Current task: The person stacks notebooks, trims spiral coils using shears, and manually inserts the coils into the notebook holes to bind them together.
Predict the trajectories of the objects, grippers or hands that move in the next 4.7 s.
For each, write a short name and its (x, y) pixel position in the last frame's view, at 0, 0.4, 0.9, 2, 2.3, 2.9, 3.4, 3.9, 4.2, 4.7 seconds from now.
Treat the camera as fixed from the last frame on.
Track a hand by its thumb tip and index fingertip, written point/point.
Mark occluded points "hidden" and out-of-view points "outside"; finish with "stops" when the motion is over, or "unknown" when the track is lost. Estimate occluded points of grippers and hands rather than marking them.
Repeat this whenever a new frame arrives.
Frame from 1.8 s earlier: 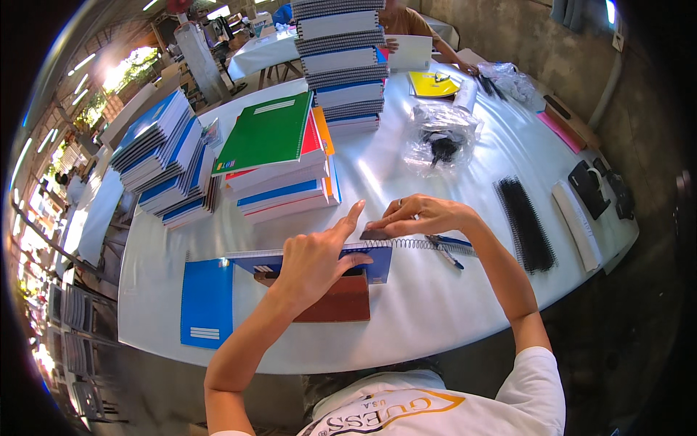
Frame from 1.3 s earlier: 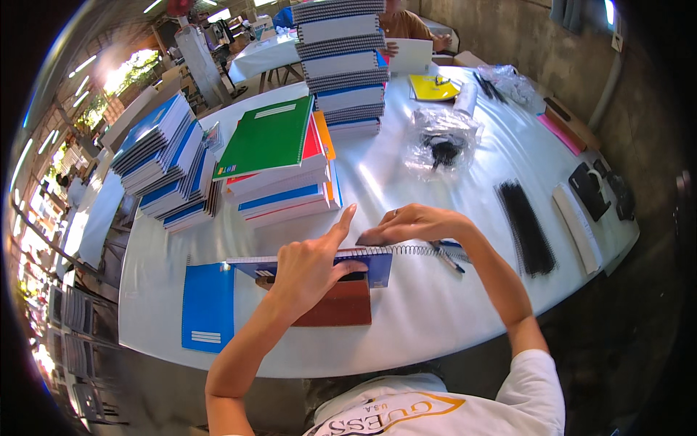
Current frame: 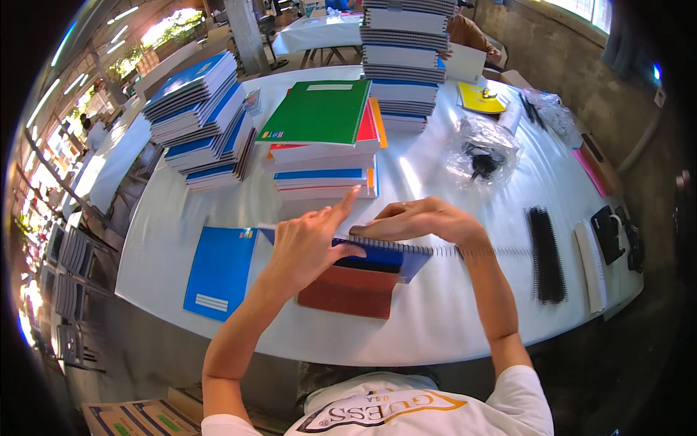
dark blue notebook: (351, 252) (342, 257) (297, 262) (291, 259) (293, 259) (347, 280) (355, 275) (316, 280) (185, 253) (164, 280)
brown rubbing pad: (372, 232) (356, 231) (328, 228) (310, 216) (433, 198) (459, 200) stops
blue-handled shears: (466, 263) (466, 263) (466, 263) (466, 263) (466, 263) (458, 262) (389, 342) (405, 320) (455, 263) (459, 263)
black spiral coil: (433, 251) (414, 254) (362, 246) (339, 238) (330, 231) (389, 283) (392, 275) (368, 288) (164, 208) (148, 244)
left hand: (363, 256)/(358, 184) (344, 255)/(341, 184) (305, 244)/(263, 179) (279, 243)/(266, 201) (269, 222)/(289, 199) (376, 317)/(365, 280) (372, 314)/(375, 281) (343, 310)/(344, 274) (142, 240)/(140, 208) (125, 280)/(125, 243)
right hand: (400, 223)/(383, 224) (375, 223)/(362, 225) (335, 224)/(325, 225) (313, 213)/(318, 216) (430, 208)/(429, 201) (461, 272)/(468, 253) (384, 346)/(392, 323) (405, 322)/(401, 314) (457, 268)/(463, 255) (397, 243)/(411, 201)

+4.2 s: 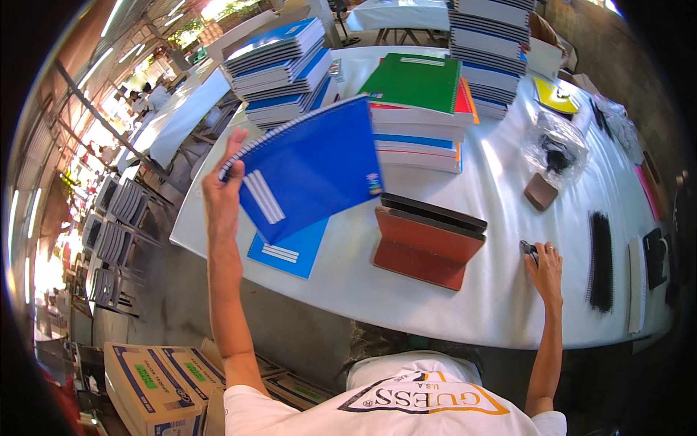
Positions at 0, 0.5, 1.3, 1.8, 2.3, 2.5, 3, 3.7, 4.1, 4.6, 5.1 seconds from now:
dark blue notebook: (310, 169) (264, 205) (300, 225) (304, 221) stops
green notebook: (414, 82) (414, 82) (414, 82) (414, 79) (455, 97) (467, 112) (455, 212) (442, 216) (442, 216) (441, 214) (437, 218)
blue-handled shears: (529, 252) (535, 253) (545, 255) stops
black spiral coil: (292, 123) (249, 163) (329, 237) (354, 227) stops
left hand: (243, 160)/(242, 133) (210, 199)/(214, 166) (308, 232)/(307, 215) (434, 128)/(441, 94) (501, 85)/(474, 76) (424, 78)/(365, 48) (381, 172)/(401, 139) (381, 213)/(368, 186) (383, 201)/(329, 140) (491, 225)/(504, 188) (494, 231)/(505, 207)
right hand: (529, 258)/(536, 247) (496, 211)/(517, 173) (387, 315)/(381, 304) (472, 302)/(459, 289) (455, 139)/(478, 116) (509, 163)/(509, 125) (504, 244)/(502, 209) (507, 222)/(519, 202) (585, 223)/(585, 224) (546, 230)/(541, 217) (525, 230)/(517, 227)

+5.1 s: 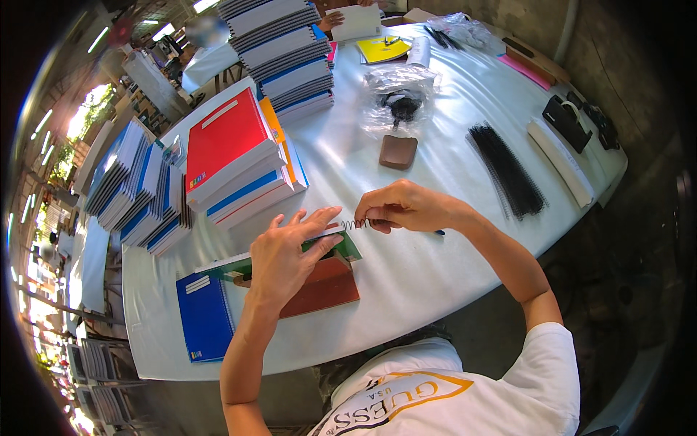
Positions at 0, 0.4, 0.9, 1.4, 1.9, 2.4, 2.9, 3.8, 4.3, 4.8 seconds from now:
brown rubbing pad: (397, 152) (397, 152) (397, 152) (397, 152) (363, 152) (347, 209) (330, 215) (296, 224) (282, 227) (259, 234)
black spiral coil: (397, 221) (409, 203) (399, 221) (403, 232) (399, 246) (375, 214) (371, 214) (364, 209) (340, 218) (303, 241)
left hand: (336, 241)/(335, 210) (337, 246)/(336, 217) (343, 243)/(343, 213) (353, 256)/(352, 226) (342, 264)/(327, 202) (338, 246)/(302, 180) (323, 246)/(293, 181) (296, 260)/(266, 195) (277, 263)/(241, 203) (268, 267)/(230, 210)
right hand: (370, 217)/(360, 220) (368, 231)/(344, 222) (359, 238)/(356, 223) (368, 247)/(363, 243) (366, 171)/(354, 152) (354, 221)/(334, 220) (342, 216)/(324, 216) (304, 225)/(291, 226) (286, 225)/(273, 227) (268, 217)/(251, 228)

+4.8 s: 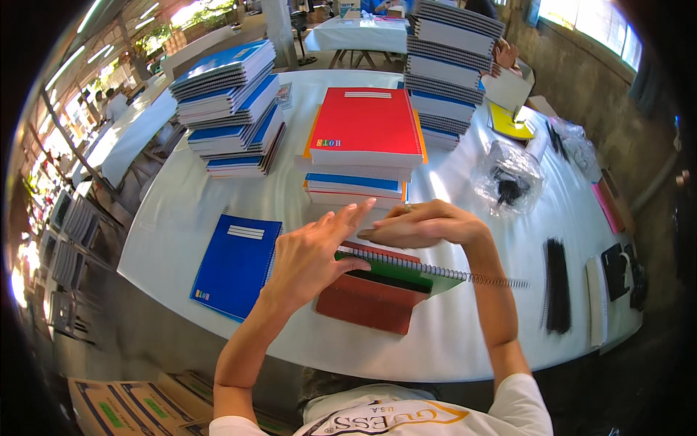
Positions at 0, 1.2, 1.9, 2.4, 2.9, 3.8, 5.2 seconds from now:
green notebook: (381, 269) (380, 266) (355, 223) (357, 262) (357, 261) (228, 266) (234, 267)
brown rubbing pad: (381, 235) (342, 232) (497, 224) (481, 221) stops
blue-handled shears: (487, 287) (487, 287) (487, 287) (466, 313) (405, 346) (475, 272) (485, 281)
black spiral coil: (433, 270) (393, 255) (370, 188) (423, 288) (426, 289) (194, 251) hidden
left hand: (364, 267)/(371, 198) (323, 247)/(305, 197) (264, 155)/(289, 148) (390, 322)/(402, 289) (375, 322)/(406, 292) (187, 280)/(174, 266) (375, 158)/(389, 135)
right hand: (418, 233)/(382, 227) (362, 231)/(338, 226) (491, 241)/(497, 226) (456, 321)/(462, 301) (397, 358)/(402, 337) (473, 278)/(476, 265) (425, 232)/(422, 223)

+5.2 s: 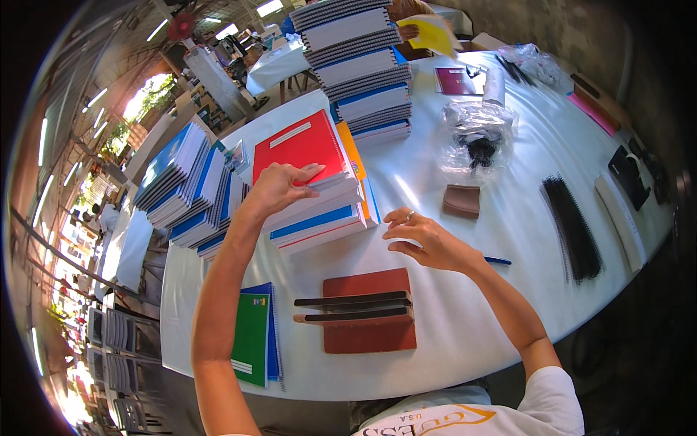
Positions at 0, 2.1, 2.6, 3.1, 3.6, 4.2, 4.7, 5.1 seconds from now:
red notebook: (297, 153) (282, 151) (275, 156) (251, 129) (320, 290) (358, 298) (373, 301) (373, 301)
left hand: (317, 197)/(322, 167) (292, 185)/(297, 162) (286, 177)/(288, 152) (248, 136)/(252, 127) (246, 265)/(245, 235) (315, 316)/(302, 286) (256, 329)/(191, 282) (418, 313)/(387, 239)
right hand: (392, 249)/(387, 240) (301, 171)/(305, 161) (315, 174)/(320, 166) (258, 181)/(274, 135) (426, 278)/(418, 256) (403, 318)/(421, 271) (550, 196)/(552, 195) (533, 193)/(529, 191)

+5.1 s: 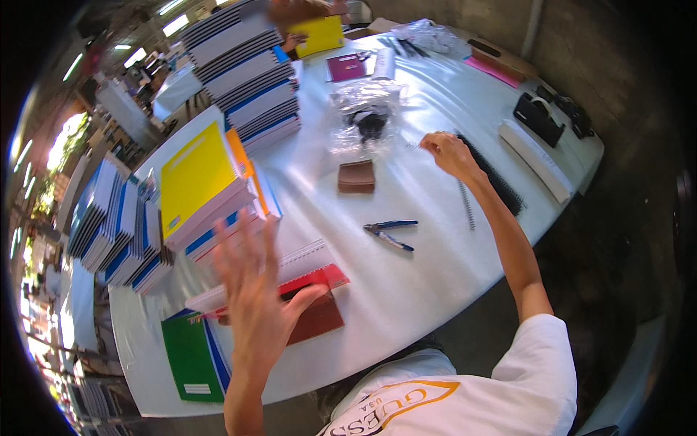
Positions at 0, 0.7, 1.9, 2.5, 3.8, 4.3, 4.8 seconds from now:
red notebook: (278, 284) (273, 290) (270, 293) (269, 307) (264, 295) (269, 292) (272, 302)
brown rubbing pad: (356, 177) (356, 177) (356, 177) (346, 173) (341, 237) (364, 193) (391, 228)
black spiral coil: (427, 146) (401, 214) (411, 234) (394, 280) (365, 245) (386, 228) (395, 272)
left hand: (322, 286)/(267, 220) (330, 269)/(327, 232) (337, 275)/(336, 243) (359, 309)/(352, 260) (329, 268)/(298, 209) (335, 268)/(328, 231) (351, 294)/(338, 248)
right hand: (432, 150)/(428, 150) (360, 245)/(350, 241) (356, 262)/(352, 252) (334, 200)/(345, 168) (349, 237)/(328, 241) (360, 257)/(354, 239) (375, 229)/(381, 209)

